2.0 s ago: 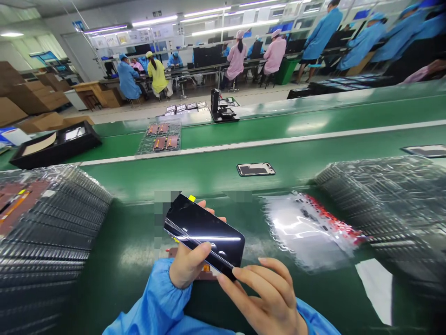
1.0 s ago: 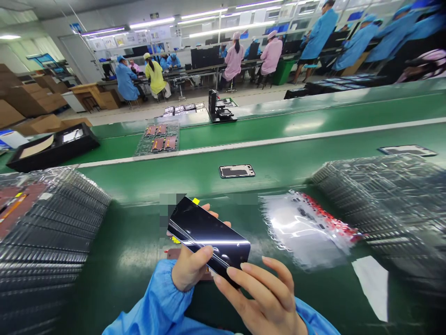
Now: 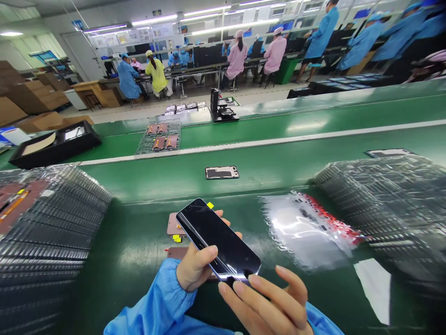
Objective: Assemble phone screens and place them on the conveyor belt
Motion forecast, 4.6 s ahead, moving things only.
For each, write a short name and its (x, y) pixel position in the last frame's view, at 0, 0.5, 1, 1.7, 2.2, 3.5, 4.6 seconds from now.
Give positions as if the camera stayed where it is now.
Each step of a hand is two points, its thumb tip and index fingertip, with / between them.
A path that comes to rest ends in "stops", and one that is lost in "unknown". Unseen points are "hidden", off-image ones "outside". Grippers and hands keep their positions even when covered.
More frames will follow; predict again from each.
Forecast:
phone screen with yellow tab: (218, 241) (224, 246) (226, 247) (138, 228) (128, 229) (122, 225) (122, 225)
blue-edged phone frame: (217, 243) (222, 247) (224, 249) (138, 228) (128, 229) (122, 225) (122, 225)
blue-edged phone frame: (222, 172) (222, 172) (222, 172) (222, 172) (222, 172) (198, 249) (208, 263)
phone screen with yellow tab: (176, 224) (176, 224) (176, 224) (176, 224) (182, 230) (265, 229) (221, 256)
left hand: (216, 247)/(218, 214) (216, 253)/(225, 217) (215, 251)/(226, 219) (138, 210)/(146, 215) (129, 206)/(126, 205) (174, 233)/(181, 208) (201, 261)/(206, 219)
right hand: (225, 281)/(222, 291) (222, 287)/(219, 296) (222, 287)/(219, 297) (216, 257)/(208, 251) (195, 237)/(188, 227) (268, 220)/(242, 213) (222, 281)/(218, 231)

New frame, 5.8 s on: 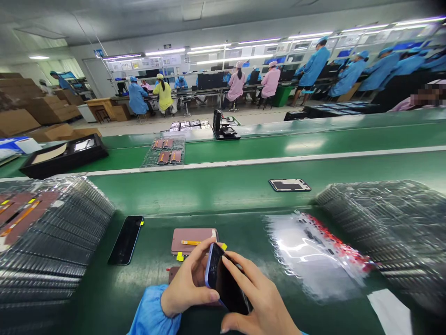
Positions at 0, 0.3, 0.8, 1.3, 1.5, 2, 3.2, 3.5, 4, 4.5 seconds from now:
blue-edged phone frame: (213, 277) (212, 278) (211, 279) (210, 280) (209, 282) (209, 284) (202, 265) (201, 260) (227, 235) (233, 233)
phone screen with yellow tab: (227, 279) (226, 280) (226, 281) (229, 283) (229, 284) (232, 288) (203, 265) (202, 260) (228, 235) (233, 233)
left hand: (217, 301)/(217, 241) (218, 301)/(217, 242) (220, 301)/(217, 242) (217, 315)/(215, 246) (218, 319)/(217, 248) (216, 328)/(214, 251) (186, 223)/(206, 218) (181, 221)/(202, 213) (207, 250)/(221, 255) (225, 273)/(221, 284)
right hand: (218, 325)/(224, 260) (218, 322)/(224, 260) outside/(223, 261) outside/(224, 265) outside/(224, 268) outside/(225, 270) (237, 273)/(222, 268) (221, 292)/(219, 299) (244, 264)/(237, 270) (249, 264)/(245, 271)

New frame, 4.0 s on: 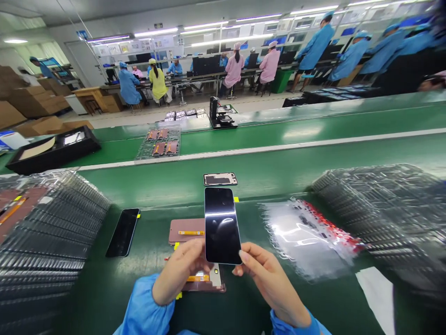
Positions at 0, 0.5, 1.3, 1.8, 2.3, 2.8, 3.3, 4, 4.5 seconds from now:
blue-edged phone frame: (222, 225) (228, 222) (227, 218) (198, 250) (197, 258) (208, 224) (234, 178) (221, 180) (221, 180)
phone screen with yellow tab: (222, 225) (228, 222) (227, 218) (198, 250) (197, 258) (208, 224) (234, 178) (221, 180) (221, 180)
blue-edged phone frame: (220, 179) (220, 179) (220, 179) (220, 179) (220, 179) (220, 179) (164, 185) (140, 180) (182, 237)
phone screen with yellow tab: (189, 231) (189, 231) (189, 231) (189, 231) (189, 231) (189, 231) (189, 231) (185, 239) (250, 236)
left hand: (202, 240)/(216, 244) (219, 262)/(216, 272) (212, 252)/(209, 266) (183, 220)/(200, 221) unknown
right hand: (238, 252)/(232, 258) (244, 252)/(240, 258) (242, 249)/(231, 245) (230, 269)/(225, 276) (228, 279)/(221, 282) (240, 233)/(230, 222) (245, 178)/(246, 175) (195, 248)/(184, 242) (251, 224)/(238, 210)

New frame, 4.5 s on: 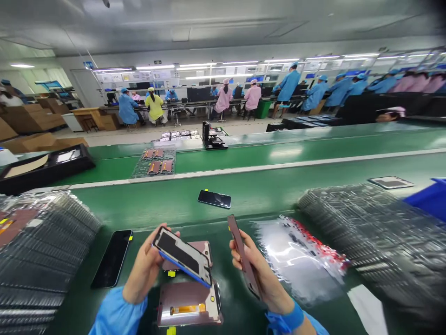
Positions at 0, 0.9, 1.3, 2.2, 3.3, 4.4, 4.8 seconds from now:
blue-edged phone frame: (183, 256) (198, 275) (191, 278) (189, 280) (205, 276) (210, 246) (214, 244)
phone screen with yellow tab: (244, 256) (214, 282) (209, 283) (208, 285) (218, 285) (211, 246) (215, 245)
left hand: (156, 243)/(164, 225) (197, 299)/(201, 248) (198, 305)/(202, 248) (201, 302)/(204, 249) (198, 321)/(204, 254) (218, 296)/(215, 295) (215, 286)/(206, 306)
right hand: (245, 244)/(233, 231) (220, 323)/(212, 271) (218, 323)/(212, 274) (215, 329)/(209, 276) outside/(209, 280) (235, 279)/(223, 272) (238, 272)/(224, 272)

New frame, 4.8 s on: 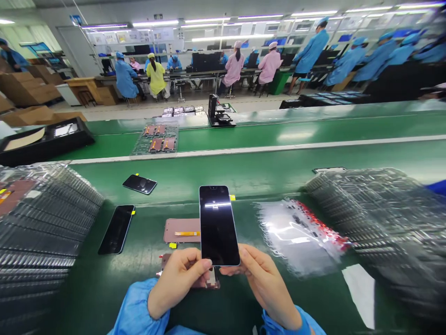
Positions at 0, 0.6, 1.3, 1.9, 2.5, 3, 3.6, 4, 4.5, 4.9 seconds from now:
phone screen with yellow tab: (116, 229) (116, 229) (116, 229) (116, 230) (203, 265) (197, 243) (194, 237) stops
blue-edged phone frame: (116, 229) (116, 229) (116, 229) (116, 230) (203, 265) (197, 243) (194, 237) stops
blue-edged phone frame: (219, 225) (214, 226) (184, 241) (197, 191) stops
phone screen with yellow tab: (219, 225) (214, 226) (184, 241) (197, 191) stops
left hand: (214, 260)/(203, 276) (205, 254)/(208, 257) (184, 229)/(195, 227) (125, 234)/(114, 223) (196, 242)/(209, 233) (186, 221)/(213, 227) (179, 219)/(210, 222) (179, 219)/(211, 222) (178, 219)/(209, 222) (175, 221)/(210, 222)
right hand: (238, 248)/(223, 247) (231, 253)/(218, 248) (217, 254)/(208, 255) (231, 187)/(233, 186) (217, 235)/(213, 236) (227, 236)/(224, 244) (214, 274)/(212, 280) (214, 275)/(211, 279) (215, 273)/(216, 279) (220, 270)/(220, 280)

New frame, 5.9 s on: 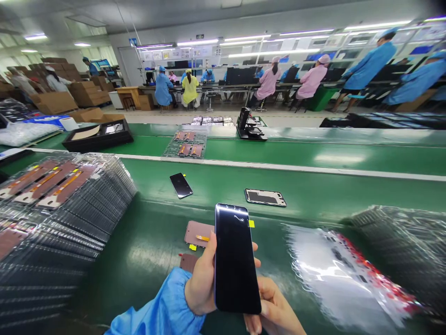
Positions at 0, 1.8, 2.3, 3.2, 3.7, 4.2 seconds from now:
phone screen with yellow tab: (236, 259) (254, 274) (258, 273) (268, 279) (294, 279) (251, 280)
blue-edged phone frame: (236, 259) (289, 283) (258, 259) (233, 262) (151, 233) (140, 236)
right hand: (257, 303)/(247, 311) (300, 269)/(278, 251) (271, 270)/(262, 256) (280, 268)/(272, 257) (279, 253)/(273, 250) (245, 273)/(221, 274)

